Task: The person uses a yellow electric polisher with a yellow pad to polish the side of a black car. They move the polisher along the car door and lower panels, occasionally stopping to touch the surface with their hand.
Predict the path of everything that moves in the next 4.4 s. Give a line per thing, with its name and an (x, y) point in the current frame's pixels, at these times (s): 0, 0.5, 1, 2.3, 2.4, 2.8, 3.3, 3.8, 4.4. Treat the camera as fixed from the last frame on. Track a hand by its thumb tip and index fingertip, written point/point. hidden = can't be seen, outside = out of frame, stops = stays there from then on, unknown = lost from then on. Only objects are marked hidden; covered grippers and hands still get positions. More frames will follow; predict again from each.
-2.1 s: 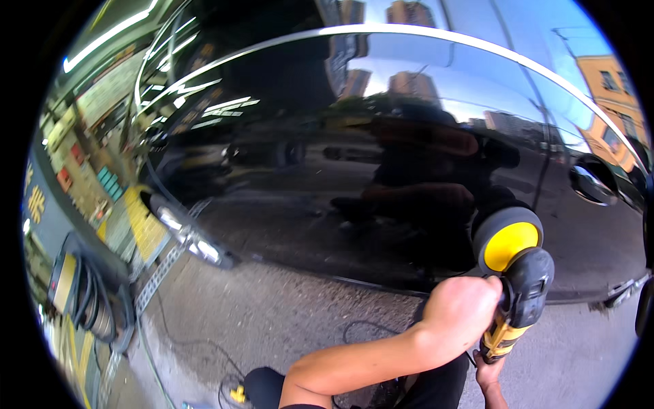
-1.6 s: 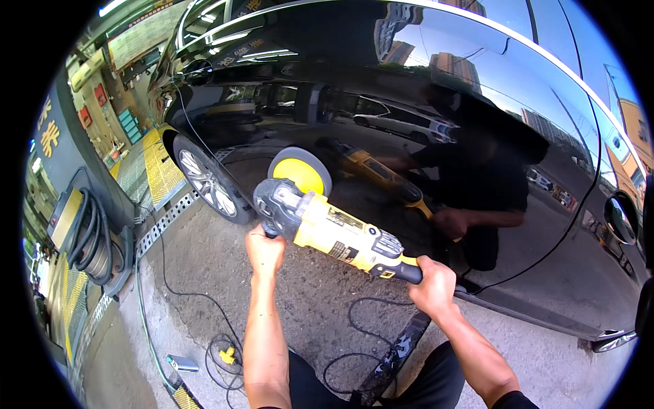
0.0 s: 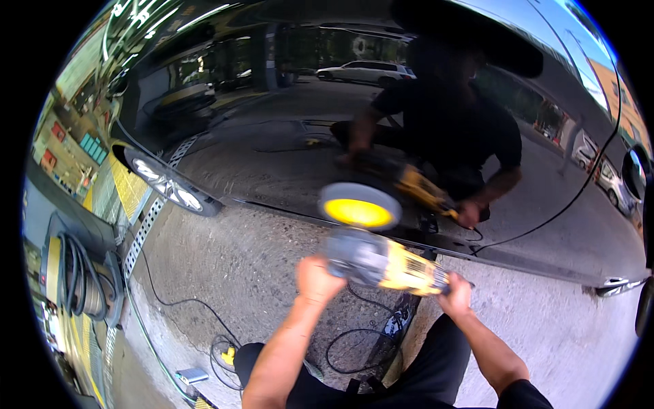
yellow electric polisher: (376, 258) (461, 264) (331, 216) (583, 261) (581, 262) (495, 222) (558, 216) (557, 262) (239, 156)
left hand: (346, 265)/(338, 261) (433, 277)/(422, 266) (284, 226)/(282, 216) (602, 283)/(603, 267) (601, 282)/(601, 269) (516, 278)/(504, 249) (605, 255)/(619, 225) (556, 298)/(556, 288) (168, 185)/(168, 165)
right hand: (439, 289)/(444, 278) (465, 300)/(473, 289) (440, 274)/(446, 263) (510, 330)/(515, 321) (509, 330)/(514, 321) (486, 309)/(492, 298) (484, 316)/(491, 305) (493, 324)/(501, 311) (398, 253)/(405, 240)

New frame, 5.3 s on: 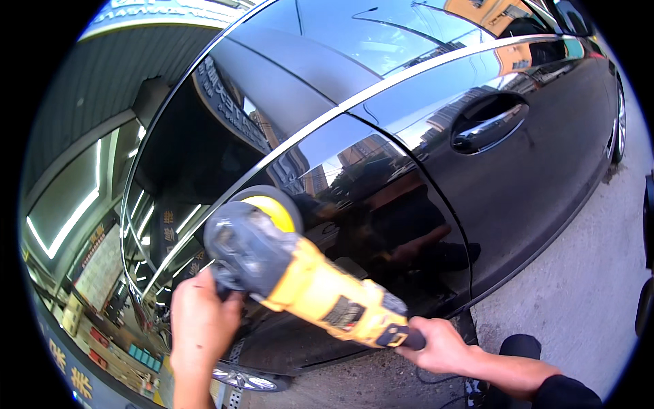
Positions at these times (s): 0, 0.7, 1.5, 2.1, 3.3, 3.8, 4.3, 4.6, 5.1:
yellow electric polisher: (296, 274) (429, 196) (203, 293) (394, 213) (201, 302) (204, 342) (331, 318) (263, 334) (297, 363)
left hand: (241, 289)/(229, 280) (328, 168)/(308, 161) (168, 291)/(163, 296) (294, 187)/(273, 186) (174, 280)/(171, 283) (183, 342)/(184, 338) (264, 348)/(257, 343) (223, 356)/(217, 350) (266, 380)/(260, 377)
right hand: (402, 352)/(410, 337) (444, 361)/(452, 339) (307, 381)/(312, 349) (456, 382)/(461, 358) outside/(279, 387) (288, 385)/(288, 373) (407, 385)/(400, 374) (357, 375)/(355, 368) (393, 369)/(389, 361)

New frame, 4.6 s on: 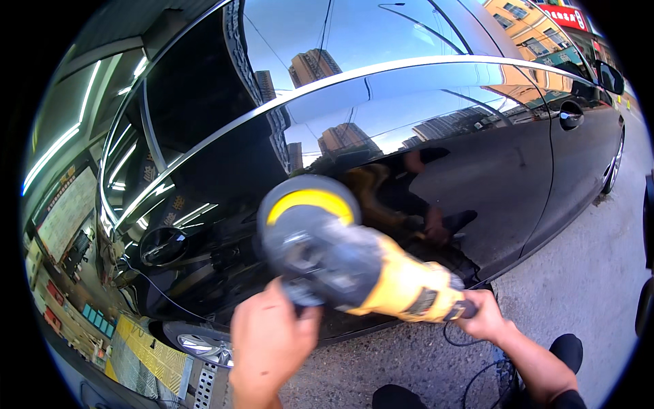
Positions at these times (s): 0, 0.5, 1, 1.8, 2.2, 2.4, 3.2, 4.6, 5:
yellow electric polisher: (360, 268) (376, 315) (504, 279) (492, 369) (489, 371) (490, 369) (490, 372) (485, 371) (485, 371)
left hand: (317, 302)/(299, 295) (352, 342)/(341, 339) (489, 307)/(483, 299) (411, 228)/(405, 227) (406, 213)/(398, 215) (405, 209)/(394, 210) (401, 214)/(390, 213) (311, 187)/(295, 175) (312, 186)/(294, 172)
right hand: (454, 317)/(452, 310) (467, 316)/(464, 306) (538, 317)/(538, 309) (557, 350)/(557, 343) (557, 350)/(555, 345) (556, 351)/(555, 345) (556, 353)/(556, 348) stops

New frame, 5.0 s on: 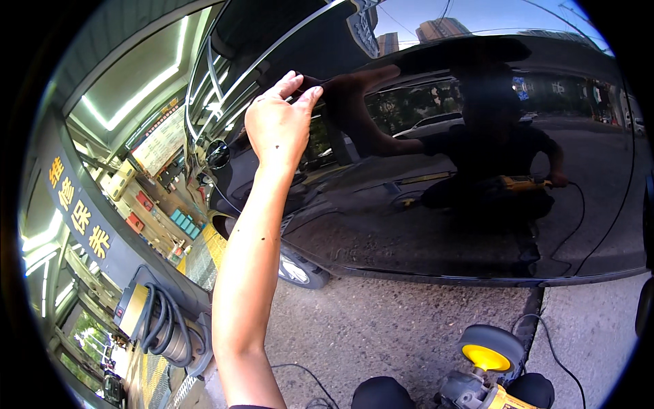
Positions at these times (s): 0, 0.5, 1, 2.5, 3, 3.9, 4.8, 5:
yellow electric polisher: (484, 391) (486, 394) (503, 389) (591, 247) (356, 267) (517, 215) (531, 303) (435, 301)
left hand: (311, 90)/(296, 79) (336, 106)/(324, 87) (468, 400)/(468, 381) (522, 271)/(527, 248) (320, 287)/(313, 276) (469, 243)/(465, 213) (498, 323)/(494, 309) (402, 319)/(400, 315)
right hand: outside outside outside (548, 348)/(563, 330) (464, 304)/(465, 295) (559, 328)/(562, 315) (550, 341)/(554, 332) (520, 326)/(520, 316)

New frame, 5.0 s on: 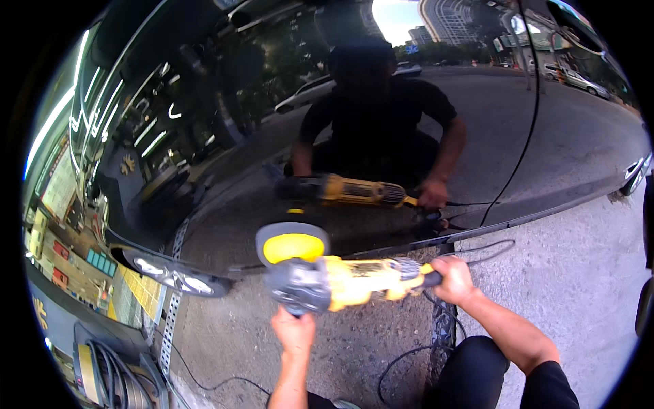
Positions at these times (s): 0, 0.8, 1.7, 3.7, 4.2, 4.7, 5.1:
yellow electric polisher: (332, 279) (433, 267) (382, 244) (359, 324) (373, 320) (383, 322) (387, 321)
left hand: (303, 307)/(300, 302) (395, 295)/(391, 291) (317, 276)/(307, 272) (356, 350)/(349, 350) (365, 348)/(357, 344) (369, 350)/(365, 344) (372, 349)/(368, 344)
right hand: (435, 281)/(432, 272) (488, 287)/(487, 279) (420, 279)/(419, 263) (369, 177)/(387, 199) (367, 174)/(372, 193) (368, 171)/(367, 189) (368, 170)/(368, 189)

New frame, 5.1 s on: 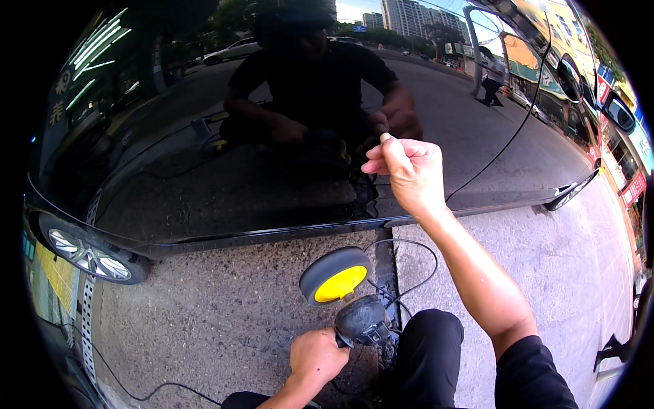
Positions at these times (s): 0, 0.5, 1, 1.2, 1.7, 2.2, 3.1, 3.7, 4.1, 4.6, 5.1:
yellow electric polisher: (358, 313) (354, 307) (326, 265) (345, 266) (337, 259) (255, 266) (399, 302) (453, 345) (460, 344) (454, 341) (452, 346)
left hand: (347, 346)/(338, 341) (348, 338)/(337, 333) (314, 296)/(306, 293) (334, 287)/(329, 287) (318, 278)/(311, 278) (235, 280)/(230, 280) (360, 337)/(353, 326) (240, 203)/(248, 209) (239, 207)/(249, 213) (207, 206)/(215, 211) (202, 207)/(213, 212)
right hand: (382, 134)/(369, 156) (406, 254)/(397, 252) (404, 277)/(408, 266) (419, 273)/(420, 263) (413, 266)/(415, 259) (358, 266)/(359, 257) (474, 326)/(480, 324) (498, 346)/(509, 346) (498, 352)/(515, 340) (496, 350)/(511, 339) (493, 351)/(506, 341)

